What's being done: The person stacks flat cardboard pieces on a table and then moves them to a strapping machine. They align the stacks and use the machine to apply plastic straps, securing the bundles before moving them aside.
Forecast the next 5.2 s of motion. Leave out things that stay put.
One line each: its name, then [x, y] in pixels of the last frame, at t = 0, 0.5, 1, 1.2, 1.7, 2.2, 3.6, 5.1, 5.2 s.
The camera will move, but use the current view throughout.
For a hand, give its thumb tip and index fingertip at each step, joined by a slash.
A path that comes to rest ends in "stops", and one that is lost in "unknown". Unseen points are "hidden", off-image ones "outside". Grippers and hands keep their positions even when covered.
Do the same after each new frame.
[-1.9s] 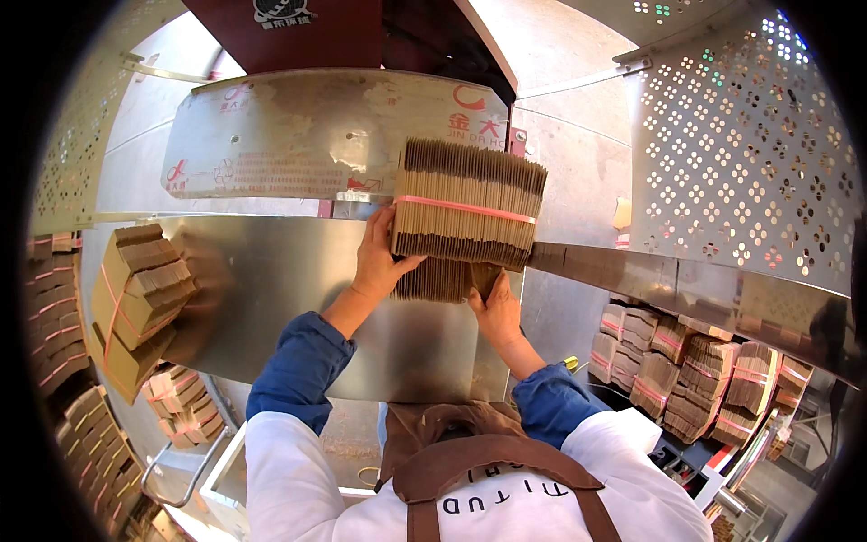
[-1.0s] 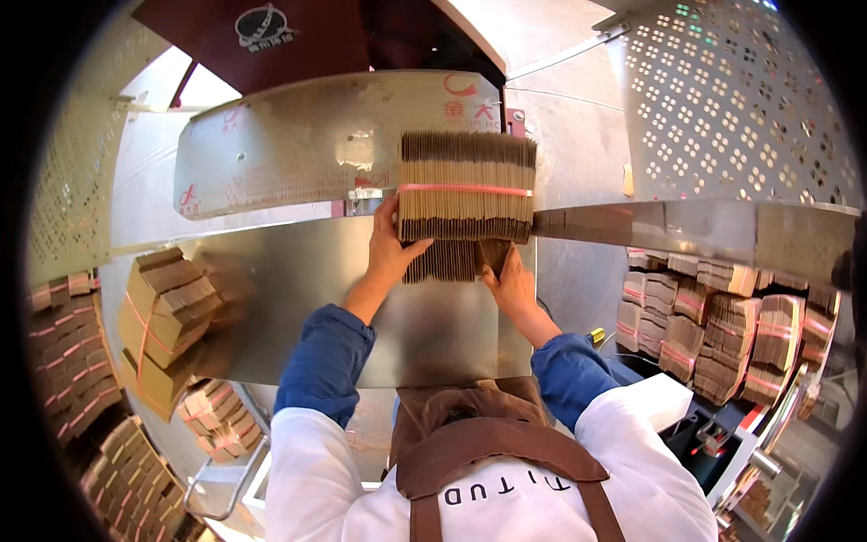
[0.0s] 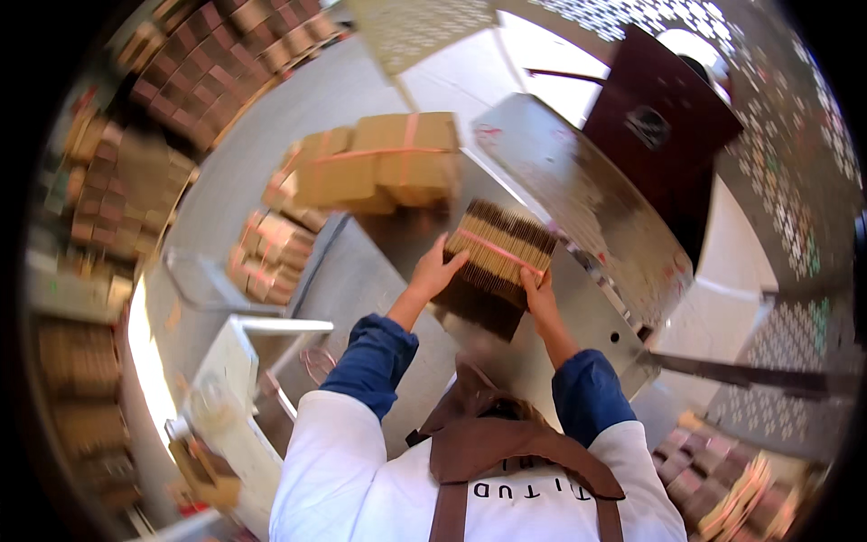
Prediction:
strapped bundle of flat cardboard: [497, 263] [472, 243] stops
stack of flat cardboard pieces: [206, 472] [206, 472] [206, 472] [206, 472] [206, 472] [206, 472] [220, 495] outside outside
left hand: [467, 256]/[447, 236] [392, 415]/[380, 407] [337, 454]/[330, 453] [312, 483]/[308, 483] [320, 503]/[322, 507] [320, 521]/[323, 524] [249, 507]/[257, 527] [375, 531]/outside [398, 515]/[446, 535]
right hand: [532, 271]/[542, 264] [536, 344]/[536, 357] [394, 350]/[405, 354] [344, 365]/[356, 365] [270, 413]/[277, 408] [198, 427]/[195, 424] [187, 464]/[194, 461] outside outside

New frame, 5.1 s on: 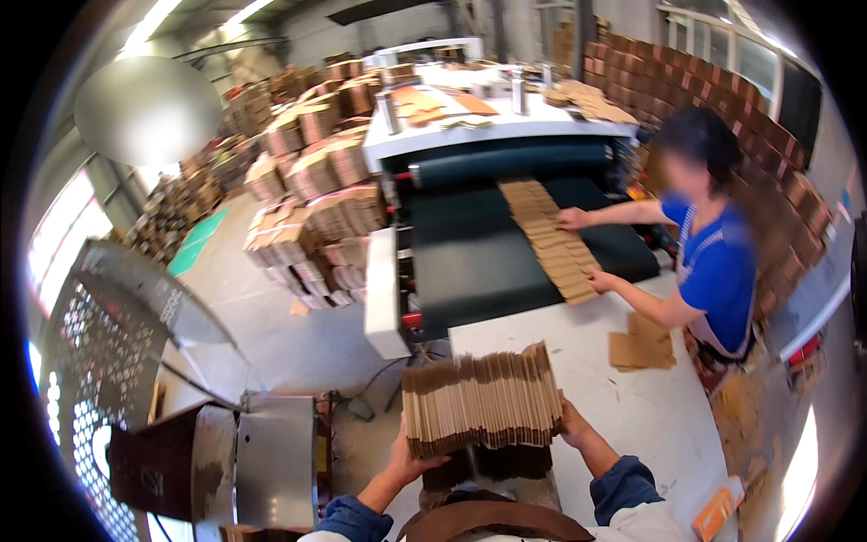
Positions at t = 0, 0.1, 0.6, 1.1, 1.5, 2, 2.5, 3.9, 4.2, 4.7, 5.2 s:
stack of flat cardboard pieces: [480, 408] [433, 414] [267, 438] [267, 463] [253, 464] [267, 460] [232, 453] [282, 450] [255, 450] [266, 460] [255, 474]
left hand: [446, 462]/[423, 416] [411, 471]/[384, 431] [297, 486]/[260, 470] [291, 490]/[277, 496] [269, 491]/[248, 499] [266, 450]/[233, 449] [251, 449]/[233, 453] [294, 464]/[284, 461] [273, 455]/[260, 455] [264, 446]/[242, 447] [273, 491]/[235, 490]
right hand: [564, 396]/[535, 390] [509, 385]/[485, 388] [288, 382]/[293, 396] [261, 416]/[271, 422] [253, 416]/[268, 432] [291, 431]/[305, 428] [228, 427]/[222, 410] [206, 476]/[208, 472] [183, 464]/[183, 463] [281, 422]/[295, 431] [260, 434]/[273, 439]

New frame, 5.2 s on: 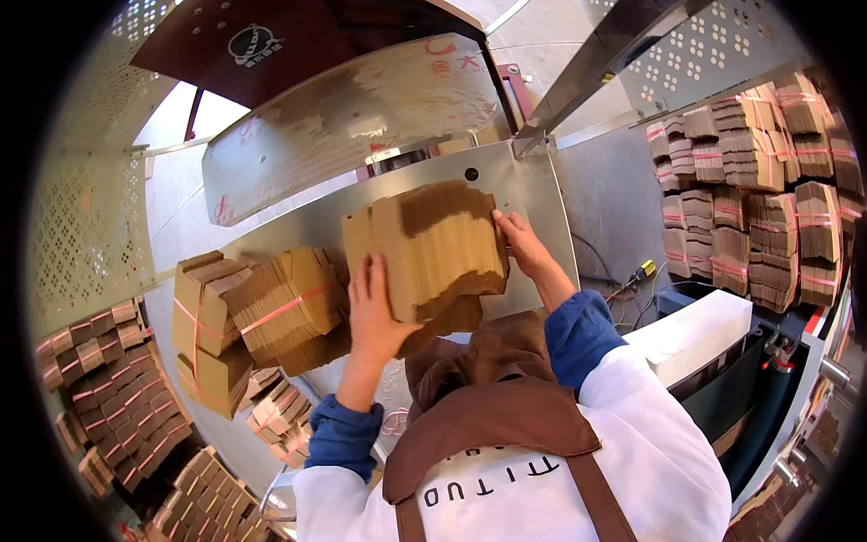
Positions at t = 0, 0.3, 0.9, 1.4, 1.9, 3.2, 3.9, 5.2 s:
stack of flat cardboard pieces: [428, 260] [437, 269] [451, 275] [459, 297] [462, 289] [482, 188] [463, 155] [469, 136]
left hand: [421, 318]/[375, 256] [423, 319]/[401, 283] [415, 318]/[401, 289] [411, 287]/[413, 292] [418, 287]/[412, 276] [462, 239]/[426, 207] [442, 204]/[429, 190] [447, 187]/[407, 158]
right hand: [497, 211]/[496, 228] [503, 239]/[500, 229] [527, 203]/[520, 226] [499, 248]/[509, 259] [499, 252]/[505, 238] [520, 239]/[545, 213] [507, 201]/[528, 185] [510, 193]/[530, 179]

